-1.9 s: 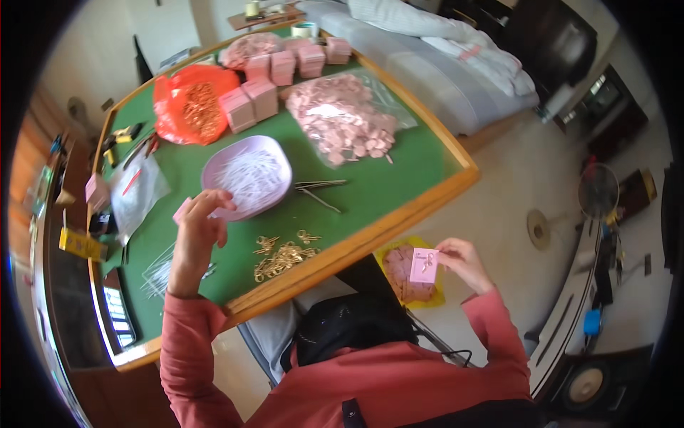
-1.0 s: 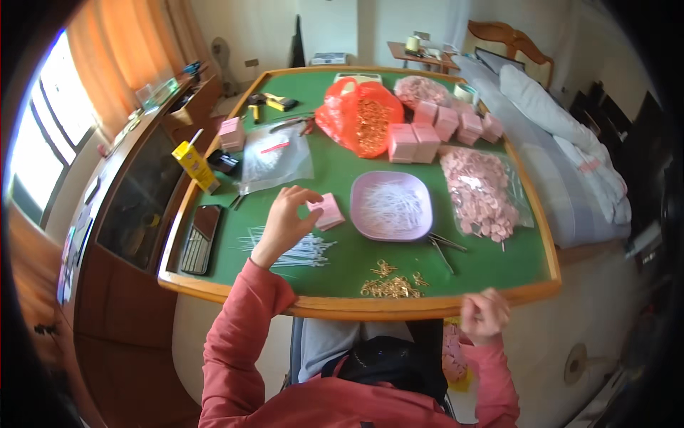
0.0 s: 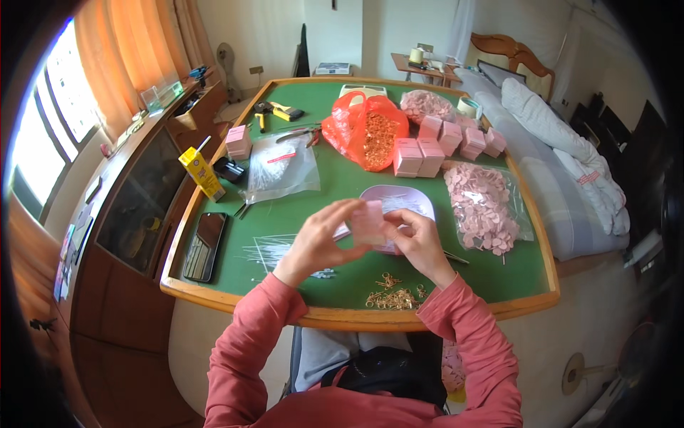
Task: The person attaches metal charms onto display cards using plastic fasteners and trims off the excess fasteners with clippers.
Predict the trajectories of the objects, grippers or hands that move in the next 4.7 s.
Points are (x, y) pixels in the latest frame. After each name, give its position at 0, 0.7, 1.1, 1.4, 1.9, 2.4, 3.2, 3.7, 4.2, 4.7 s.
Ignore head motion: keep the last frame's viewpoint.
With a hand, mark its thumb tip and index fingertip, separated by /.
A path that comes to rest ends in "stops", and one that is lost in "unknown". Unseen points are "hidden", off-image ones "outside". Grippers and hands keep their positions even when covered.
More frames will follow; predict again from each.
pink printed display card: (367, 223) (330, 215) (328, 215) (332, 211) (333, 211) (329, 214) (354, 220) (366, 223) (344, 204) (347, 207)
left hand: (365, 245)/(363, 201) (333, 229)/(323, 204) (330, 225)/(322, 205) (332, 227)/(327, 195) (337, 226)/(325, 194) (332, 224)/(321, 196) (352, 238)/(351, 200) (361, 224)/(356, 228) (341, 207)/(340, 199) (342, 210)/(340, 203)
right hand: (382, 228)/(385, 224) (391, 215)/(387, 218) (387, 219)/(385, 219) (371, 207)/(367, 205) (345, 220)/(352, 202) (341, 219)/(345, 209) (358, 218)/(359, 217) (372, 225)/(377, 228) (350, 289)/(351, 282) (331, 273)/(326, 266)

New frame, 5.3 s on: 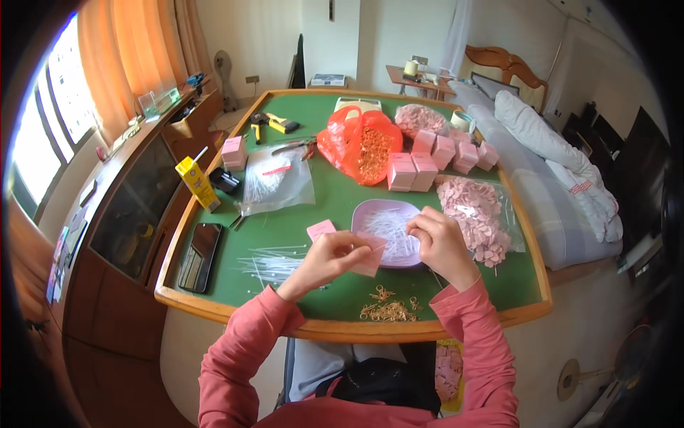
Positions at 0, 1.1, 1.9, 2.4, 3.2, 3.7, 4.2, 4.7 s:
pink printed display card: (368, 255) (388, 241) (389, 237) (377, 231) (382, 234) (383, 226) (371, 219) (369, 217)
white plastic zip tie: (409, 227) (418, 228) (409, 235) (412, 225) (407, 249) (404, 266) (401, 252) (402, 247)
left hand: (366, 251)/(368, 249) (386, 244)/(384, 227) (385, 236)/(391, 222) (373, 226)/(385, 214) (371, 231)/(375, 208) (371, 231)/(384, 219) (365, 223)/(374, 212) (364, 221)/(371, 212)
right hand: (417, 230)/(412, 231) (401, 227)/(402, 226) (405, 231)/(398, 218) (415, 223)/(417, 225) (390, 241)/(383, 239) (391, 238)/(384, 238) (417, 304)/(423, 299) (415, 304)/(421, 303)

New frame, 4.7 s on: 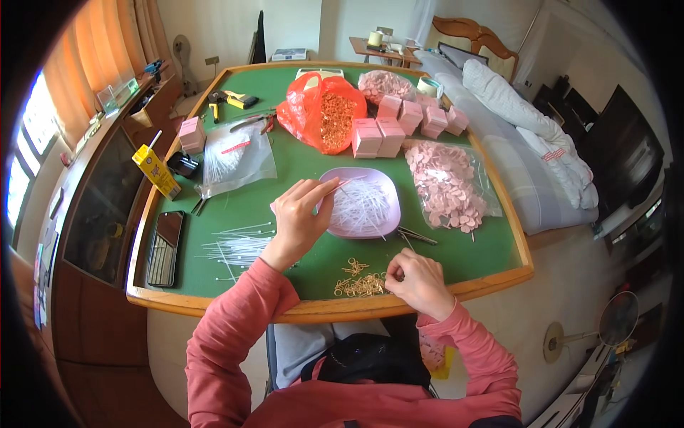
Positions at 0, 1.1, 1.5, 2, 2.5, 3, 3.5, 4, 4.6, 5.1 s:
pink printed display card: (333, 187) (341, 198) (346, 199) (349, 211) (351, 216) (351, 216) (353, 219) stops
white plastic zip tie: (371, 217) (371, 213) (378, 219) (371, 202) (369, 209) (367, 208) (365, 208) (360, 208) (354, 208) (356, 202)
gold metal clasp charm: (393, 276) hidden hidden (358, 212) (358, 212) (358, 213) (363, 215) (361, 218) (356, 218) (352, 219)
left hand: (329, 192)/(335, 182) (339, 206)/(341, 195) (346, 208)/(350, 198) (352, 210)/(353, 198) (353, 211)/(353, 194) (352, 211)/(353, 194) (356, 215)/(354, 198) (358, 216)/(355, 199) (351, 216)/(350, 200) (350, 203)/(351, 196)
right hand: (390, 276)/(397, 274) (379, 219)/(383, 216) (394, 208)/(381, 219) (373, 200)/(374, 206) (373, 207)/(375, 208) (372, 206)/(373, 208) (366, 204)/(371, 206) (364, 205)/(368, 207) (355, 214)/(359, 214) (364, 209)/(362, 201)

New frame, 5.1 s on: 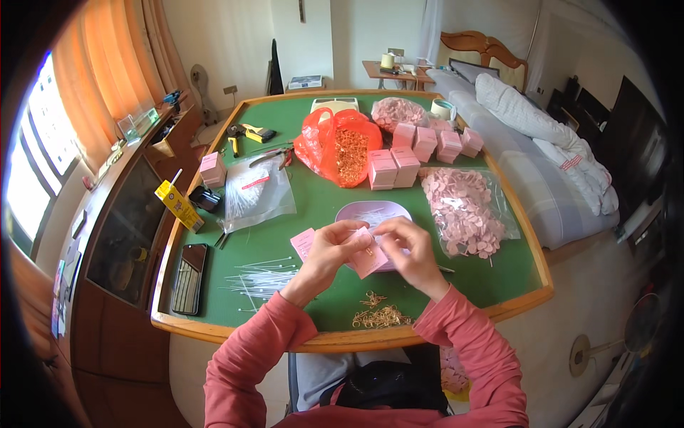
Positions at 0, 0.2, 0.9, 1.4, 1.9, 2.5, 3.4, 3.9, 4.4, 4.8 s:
pink printed display card: (366, 254) (366, 255) (369, 249) (369, 241) (367, 248) (380, 233) (376, 226) (386, 238) (369, 235) (364, 235)
white plastic zip tie: (373, 235) hidden hidden hidden hidden (402, 213) (372, 237) (384, 239) (370, 242) (368, 242)
gold metal clasp charm: (369, 251) (366, 255) (369, 249) (370, 240) (368, 240) (386, 227) hidden hidden hidden hidden
left hand: (366, 236)/(368, 229) (367, 242)/(368, 228) (370, 246)/(372, 227) (362, 232)/(361, 217) (359, 230)/(364, 222) (384, 261)/(382, 241) (377, 246)/(376, 238) (377, 242)/(376, 244) (358, 236)/(357, 246) (356, 236)/(356, 241)
right hand: (381, 241)/(378, 234) (377, 246)/(371, 241) (395, 231)/(393, 229) (380, 235)/(372, 239) (377, 242)/(360, 239) (378, 239)/(369, 221) (386, 236)/(384, 234) (391, 237)/(391, 240) (482, 251)/(483, 244) (475, 254)/(477, 253)

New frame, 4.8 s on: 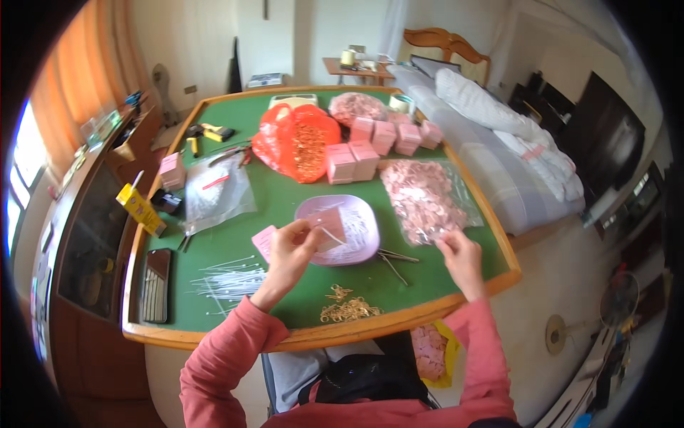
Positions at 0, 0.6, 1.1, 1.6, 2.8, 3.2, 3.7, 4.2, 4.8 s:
small pink charm piece: (440, 238) (368, 257) (353, 260) (360, 257) (352, 255) (365, 246) (363, 248) (353, 236) (342, 232)
left hand: (319, 230)/(319, 236) (318, 227)/(318, 229) (320, 226)/(319, 228) (317, 225)/(314, 229) (316, 226)/(314, 225) (315, 224)/(312, 225) (314, 223)/(311, 224) (319, 226)/(319, 228) (324, 230)/(324, 239)
right hand: (440, 243)/(442, 241) (369, 245)/(362, 229) (353, 247)/(350, 231) (363, 244)/(361, 233) (354, 242)/(355, 227) (366, 243)/(357, 225) (364, 241)/(358, 221) (354, 233)/(355, 222) (338, 229)/(343, 220)

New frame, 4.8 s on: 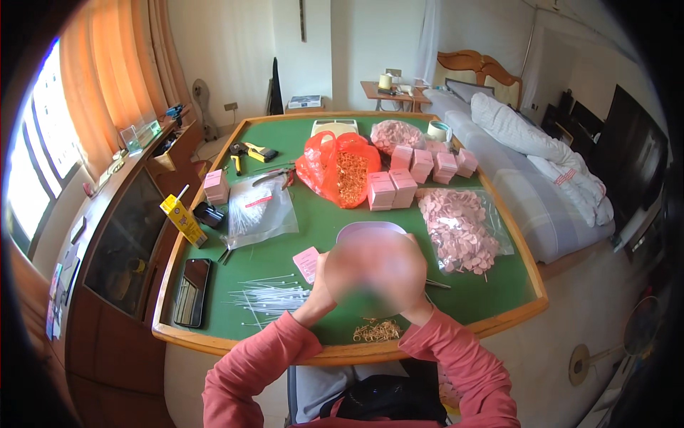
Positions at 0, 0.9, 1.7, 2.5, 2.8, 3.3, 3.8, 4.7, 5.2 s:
pink printed display card: (362, 248) (361, 247) (361, 249) (367, 253) (371, 262) (375, 266) (379, 266) (349, 259) (354, 257)
white plastic zip tie: (366, 250) (359, 246) (359, 248) (378, 242) (385, 240) (385, 246) (384, 253) hidden hidden
small pink charm piece: (379, 257) (364, 252) hidden hidden hidden hidden hidden hidden hidden
metal clippers: (437, 285) (437, 285) (437, 285) (437, 285) (437, 285) (437, 285) (434, 286) (428, 288) (381, 244)
left hand: (362, 254)/(361, 263) (360, 252)/(355, 260) (359, 255)/(355, 261) (363, 245)/(367, 246) (369, 253)/(370, 255) (374, 268)/(376, 263) (378, 265)/(377, 258) (352, 249)/(354, 252) (359, 254)/(353, 241)
right hand: (376, 254)/(381, 245) (367, 256)/(369, 262) (364, 254)/(365, 260) (370, 239)/(372, 239) (396, 224)/(395, 227) (390, 232)/(389, 238) (405, 215)/(402, 222) (440, 303)/(444, 287) (396, 255)/(397, 231)

